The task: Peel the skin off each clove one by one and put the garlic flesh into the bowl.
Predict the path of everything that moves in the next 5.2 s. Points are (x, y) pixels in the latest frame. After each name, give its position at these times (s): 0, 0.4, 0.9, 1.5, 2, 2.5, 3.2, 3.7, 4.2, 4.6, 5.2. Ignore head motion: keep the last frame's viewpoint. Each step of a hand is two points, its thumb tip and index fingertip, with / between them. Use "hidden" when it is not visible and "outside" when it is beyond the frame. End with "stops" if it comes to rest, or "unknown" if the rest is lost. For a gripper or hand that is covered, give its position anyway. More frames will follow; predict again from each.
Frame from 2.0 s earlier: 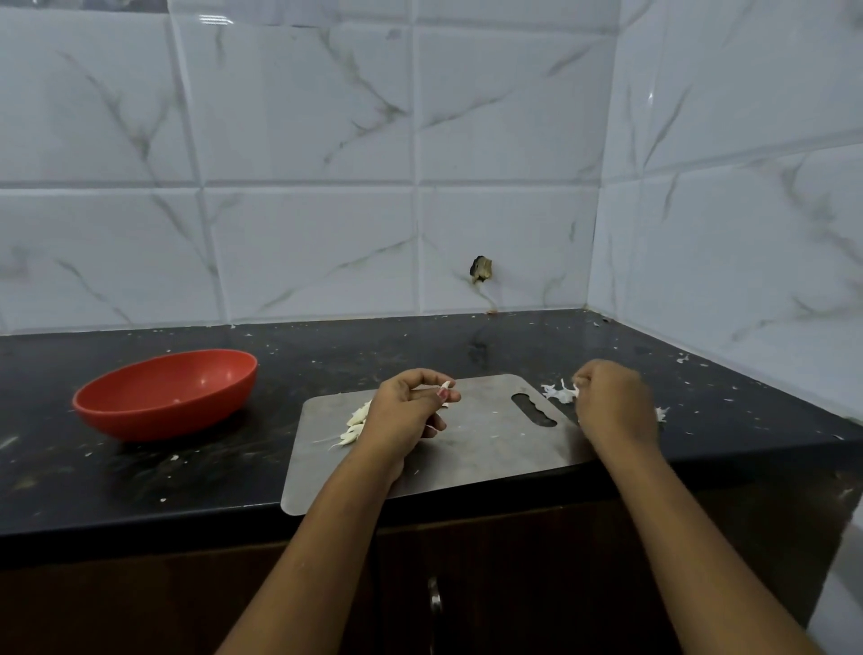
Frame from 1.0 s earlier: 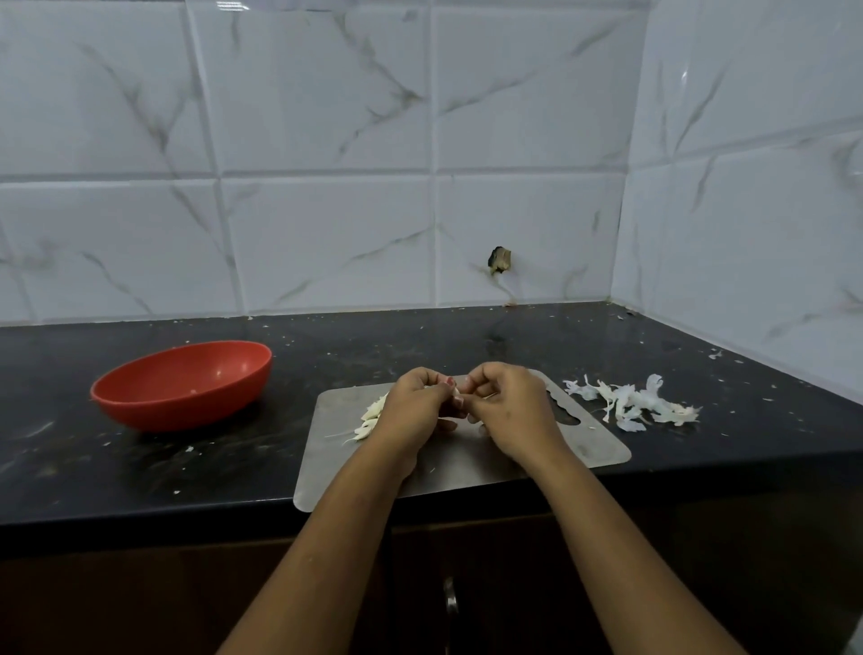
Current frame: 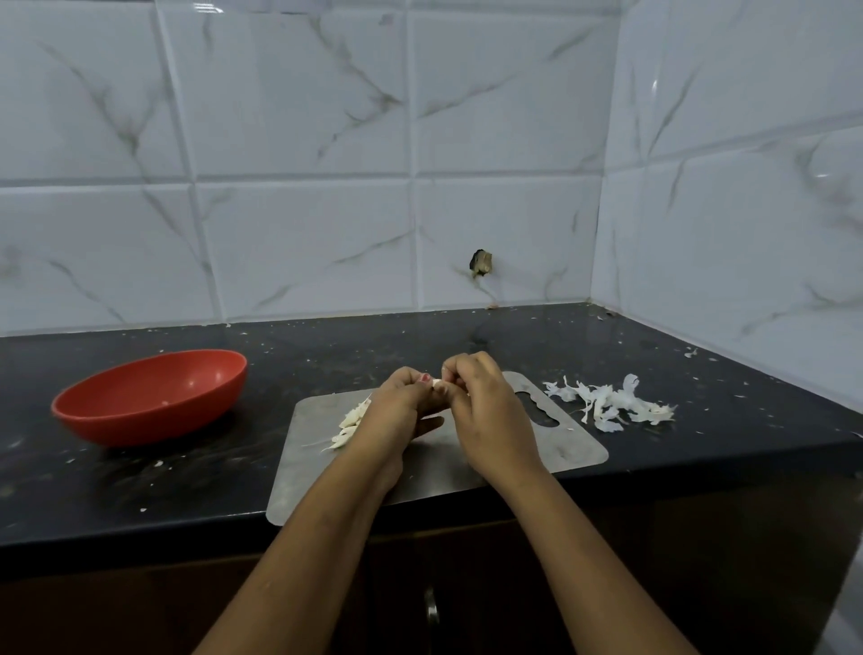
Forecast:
left hand: (432, 378)/(435, 386) (420, 373)/(428, 382) (429, 379)/(438, 384) (434, 381)/(447, 411) (429, 377)/(442, 406) (436, 376)/(436, 406) (430, 380)/(441, 396) (429, 383)/(434, 374) (422, 388)/(429, 389) (430, 400)/(441, 396) (430, 390)/(435, 382)
right hand: (443, 377)/(439, 382) (436, 383)/(439, 391) (438, 379)/(432, 393) (448, 391)/(442, 409) (443, 384)/(438, 405) (447, 388)/(449, 403) (446, 384)/(434, 399) (439, 388)/(429, 411) stops

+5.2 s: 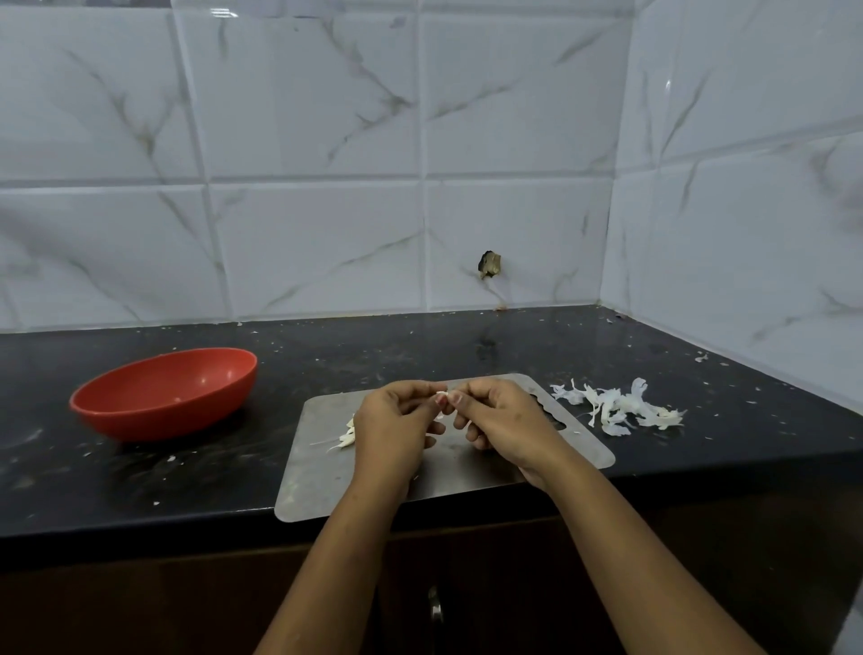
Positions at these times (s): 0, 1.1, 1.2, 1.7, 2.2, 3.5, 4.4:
garlic clove: (446, 396) (452, 405) (456, 406) (457, 407) (450, 408) (469, 398) (461, 408)
left hand: (437, 392)/(442, 383) (447, 398)/(458, 405) (447, 399)/(457, 407) (442, 408)/(456, 415) (438, 400)/(448, 406) (450, 405)/(457, 405) (447, 407)/(462, 413)
right hand: (450, 392)/(441, 411) (454, 402)/(437, 386) (457, 401)/(435, 385) (459, 404)/(458, 393) (450, 409)/(440, 396) (469, 399)/(465, 380) (461, 407)/(458, 398)

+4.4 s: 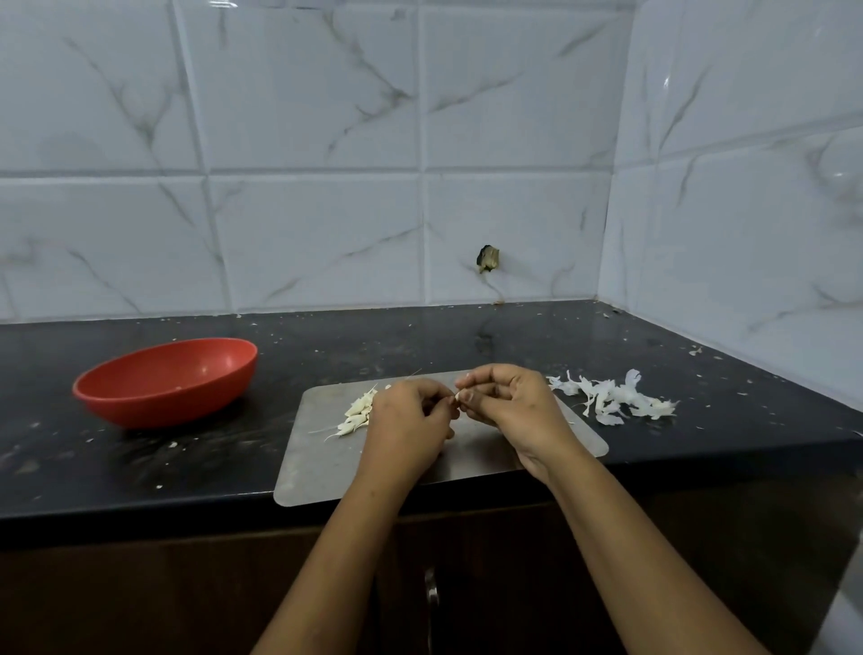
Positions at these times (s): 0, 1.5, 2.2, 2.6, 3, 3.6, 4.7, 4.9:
red plastic bowl: (166, 382) (166, 382) (166, 382) (166, 382) (166, 382) (165, 372) (194, 394) (176, 389)
garlic clove: (458, 397) (457, 394) (460, 381) (472, 382) (473, 376) (337, 346) (262, 370) (320, 350)
left hand: (445, 396)/(459, 402) (446, 391)/(462, 401) (438, 388)/(451, 397) (447, 391)/(444, 407) (428, 379)/(433, 384) (203, 399)/(177, 385) (225, 416)/(196, 404) (252, 388)/(239, 375)
right hand: (458, 396)/(455, 387) (453, 389)/(450, 379) (459, 380)/(457, 372) (469, 377)/(466, 378) (474, 367)/(463, 385) (336, 342)/(334, 350) (257, 368)/(248, 371) (314, 348)/(307, 352)

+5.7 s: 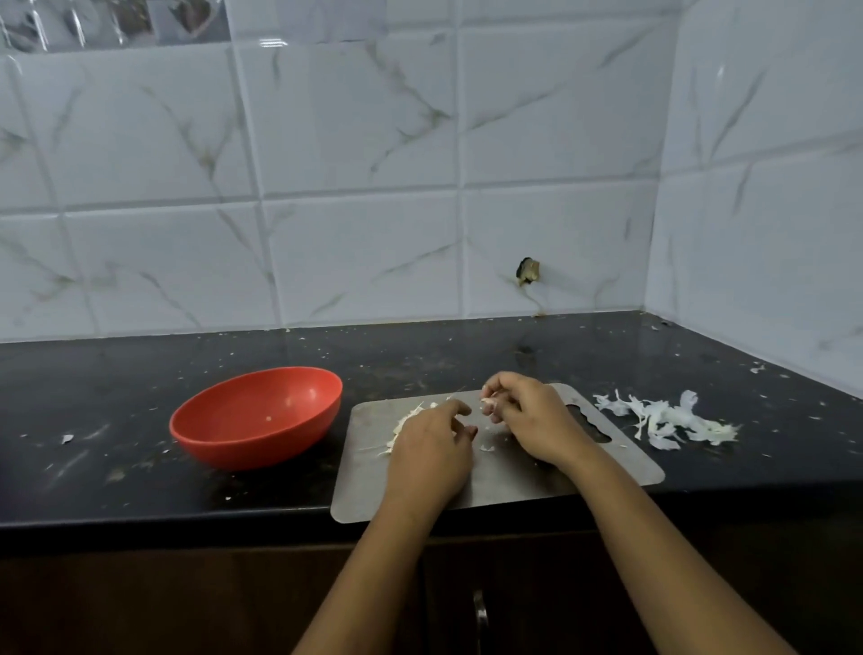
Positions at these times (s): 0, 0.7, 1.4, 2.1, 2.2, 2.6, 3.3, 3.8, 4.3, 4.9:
garlic clove: (487, 402) (455, 411) (452, 414) (459, 414) (457, 418) (459, 420) (436, 400) (454, 415) stops
left hand: (467, 419)/(469, 402) (450, 411)/(462, 423) (444, 409)/(444, 420) (436, 417)/(453, 420) (436, 418)/(450, 421) (441, 422)/(455, 431) (436, 401)/(449, 405) (451, 416)/(453, 420) (462, 417)/(462, 421) (460, 421)/(456, 422)
right hand: (496, 402)/(485, 405) (457, 419)/(451, 410) (463, 421)/(448, 420) (468, 413)/(452, 418) (467, 416)/(450, 421) (467, 417)/(454, 431) (485, 401)/(463, 420) (453, 418)/(457, 413) (460, 410)/(463, 418) (459, 413)/(464, 423)

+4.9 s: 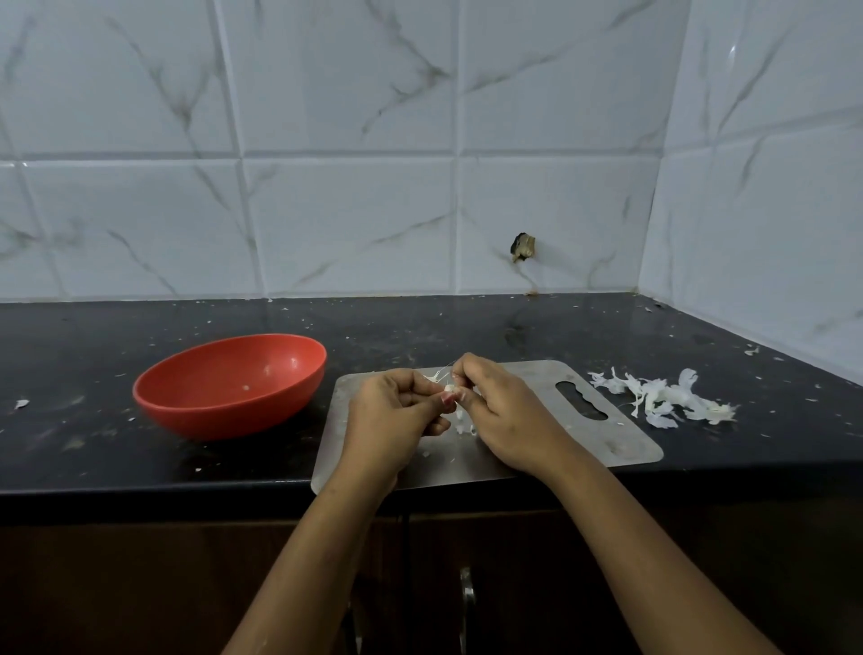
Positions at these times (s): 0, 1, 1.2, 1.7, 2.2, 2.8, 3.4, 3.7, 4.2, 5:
left hand: (452, 393)/(448, 395) (437, 380)/(446, 381) (443, 386)/(449, 388) (442, 387)/(452, 391) (445, 399)/(461, 396) (439, 384)/(449, 382) (443, 392)/(456, 391) (442, 382)/(454, 385) (447, 383)/(445, 392) (440, 388)/(446, 374)
right hand: (451, 385)/(456, 395) (440, 390)/(437, 388) (448, 390)/(440, 402) (453, 392)/(434, 397) (455, 394)/(453, 413) (445, 390)/(441, 406) (453, 404)/(447, 414) (454, 401)/(447, 409) (449, 400)/(436, 400) (468, 380)/(453, 388)

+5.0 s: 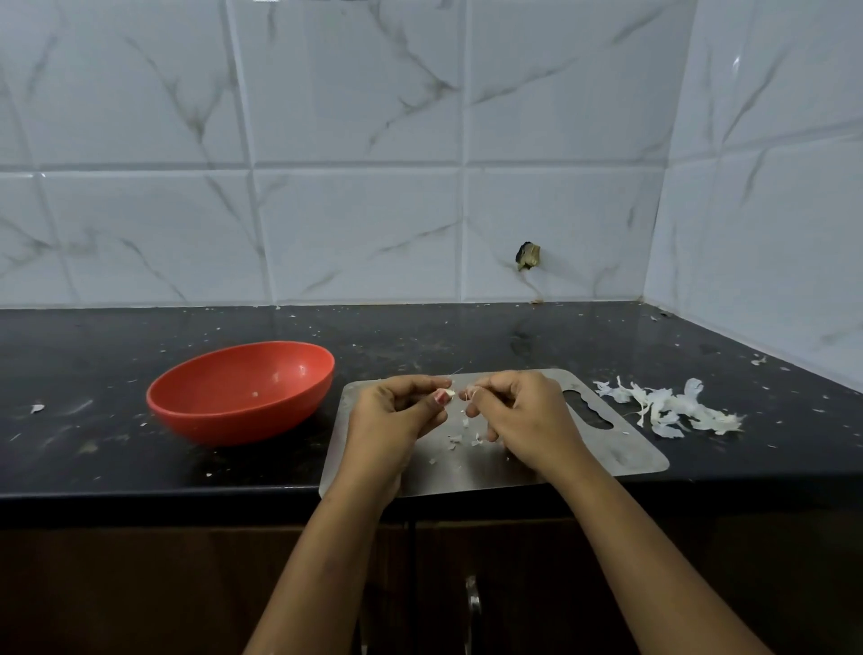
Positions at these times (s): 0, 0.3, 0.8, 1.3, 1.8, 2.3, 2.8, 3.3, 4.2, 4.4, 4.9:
garlic clove: (444, 393) (447, 395) (455, 397) (454, 399) (450, 395) (455, 404) (458, 407) (456, 405) stops
left hand: (446, 396)/(452, 383) (445, 401)/(451, 388) (448, 403)/(452, 392) (455, 405)/(453, 400) (448, 402)/(450, 397) (460, 415)/(453, 408) (457, 415)/(453, 412) (456, 411)/(455, 410) (456, 410)/(455, 409) (456, 413)/(457, 410) (449, 410)/(449, 403)
right hand: (474, 388)/(459, 396) (468, 391)/(455, 389) (457, 398)/(449, 412) (460, 400)/(447, 414) (456, 401)/(447, 392) (458, 407)/(453, 408) (461, 410)/(453, 414) (460, 404)/(452, 414) (466, 406)/(457, 410) (469, 405)/(458, 411) (470, 388)/(456, 408)

